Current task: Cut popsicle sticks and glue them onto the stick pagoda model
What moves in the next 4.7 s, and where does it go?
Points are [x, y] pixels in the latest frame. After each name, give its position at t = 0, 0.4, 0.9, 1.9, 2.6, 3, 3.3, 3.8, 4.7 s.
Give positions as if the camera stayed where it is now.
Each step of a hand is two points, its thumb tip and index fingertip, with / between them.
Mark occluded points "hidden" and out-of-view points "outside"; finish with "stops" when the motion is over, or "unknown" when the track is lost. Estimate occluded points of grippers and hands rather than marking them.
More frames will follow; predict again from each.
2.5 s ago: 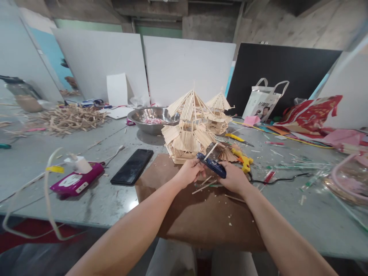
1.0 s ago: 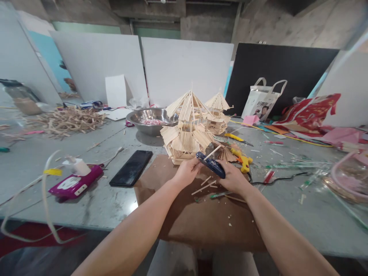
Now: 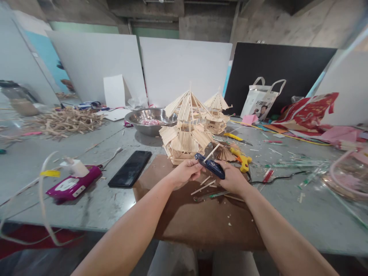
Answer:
blue-handled cutter: [212, 166] [212, 167] [211, 167] [211, 167] [212, 167] [224, 166] [225, 178] [225, 179] [222, 175]
thin wooden stick: [209, 155] [210, 155] [210, 156] [209, 155] [209, 155] [215, 158] [216, 169] stops
right hand: [220, 178]/[213, 163] [219, 180]/[213, 164] [219, 180]/[213, 164] [218, 180]/[215, 172] [218, 178]/[216, 172] [225, 175]/[227, 175] [225, 174]/[240, 192] [224, 174]/[239, 194] [224, 176]/[234, 184]

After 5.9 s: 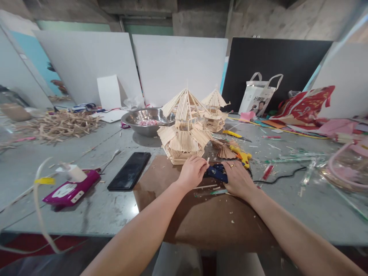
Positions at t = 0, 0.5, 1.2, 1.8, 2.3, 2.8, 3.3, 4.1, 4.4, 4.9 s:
blue-handled cutter: [219, 172] [219, 172] [219, 172] [219, 172] [219, 171] [219, 168] [225, 164] [232, 164] stops
thin wooden stick: [207, 163] [208, 164] [206, 161] [206, 161] [208, 162] [197, 160] [206, 161] [210, 167] stops
left hand: [208, 165]/[207, 169] [210, 167]/[207, 169] [209, 163]/[205, 168] [209, 165]/[205, 168] [211, 166]/[209, 170] [198, 154]/[196, 160] [206, 159]/[203, 160] [208, 169]/[208, 171] [206, 170]/[206, 171] [207, 170]/[204, 174]
right hand: [225, 178]/[221, 164] [226, 178]/[222, 164] [226, 179]/[222, 164] [226, 178]/[221, 162] [225, 178]/[220, 162] [228, 176]/[225, 159] [223, 169]/[225, 158] [216, 168]/[212, 165] [215, 169]/[213, 170] [216, 170]/[215, 174]

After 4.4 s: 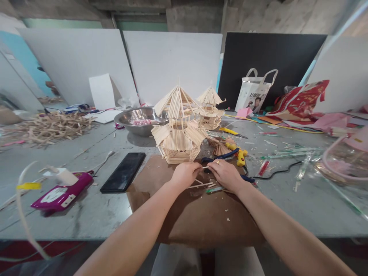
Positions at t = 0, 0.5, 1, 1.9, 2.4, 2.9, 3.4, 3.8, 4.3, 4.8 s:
thin wooden stick: [205, 167] [205, 168] [198, 161] [206, 165] [206, 162] [207, 162] [159, 120] [166, 116] stops
left hand: [201, 169]/[202, 170] [202, 170]/[199, 173] [198, 160]/[199, 167] [203, 166]/[199, 170] [198, 160]/[195, 171] [202, 167]/[201, 172] [160, 125]/[165, 128] [165, 119]/[168, 124] stops
right hand: [210, 168]/[208, 169] [212, 169]/[210, 172] [208, 170]/[206, 170] [215, 161]/[213, 163] [217, 158]/[216, 162] [218, 158]/[217, 154] [218, 160]/[216, 159] stops

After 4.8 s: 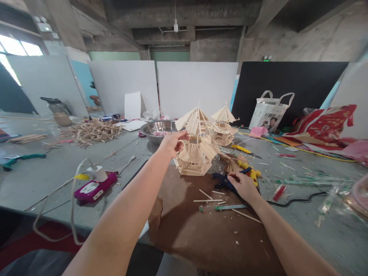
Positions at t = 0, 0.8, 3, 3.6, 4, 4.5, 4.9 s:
thin wooden stick: [187, 129] [187, 128] [215, 168] [212, 166] stops
yellow hot glue gun: [250, 169] [250, 169] [267, 157] [251, 161] [240, 171] [237, 173] [237, 173]
left hand: [187, 131]/[188, 135] [188, 130]/[188, 134] [211, 172]/[213, 178] stops
right hand: [229, 177]/[228, 177] [229, 177]/[227, 178] [261, 162]/[263, 164] [248, 175]/[244, 170] [235, 180]/[235, 180] stops

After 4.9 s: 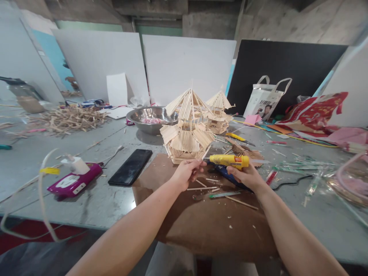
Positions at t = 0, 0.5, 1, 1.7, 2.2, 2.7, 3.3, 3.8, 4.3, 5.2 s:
thin wooden stick: [205, 155] [205, 155] [206, 155] [206, 155] [206, 157] [206, 158] [207, 157] [207, 158] [205, 153] [173, 117]
yellow hot glue gun: [232, 161] [234, 159] [237, 157] [239, 155] [250, 147] [229, 129] [193, 98] [192, 97] [235, 100] [250, 150]
left hand: [202, 159]/[205, 165] [202, 159]/[205, 166] [203, 160]/[206, 167] [203, 160]/[206, 167] [204, 162]/[206, 169] [204, 162]/[207, 170] [204, 162]/[207, 170] [205, 162]/[207, 170] [201, 159]/[205, 166] [173, 119]/[177, 124]
right hand: [227, 169]/[229, 170] [229, 167]/[229, 168] [231, 164]/[233, 170] [232, 161]/[236, 169] [242, 153]/[244, 161] unknown

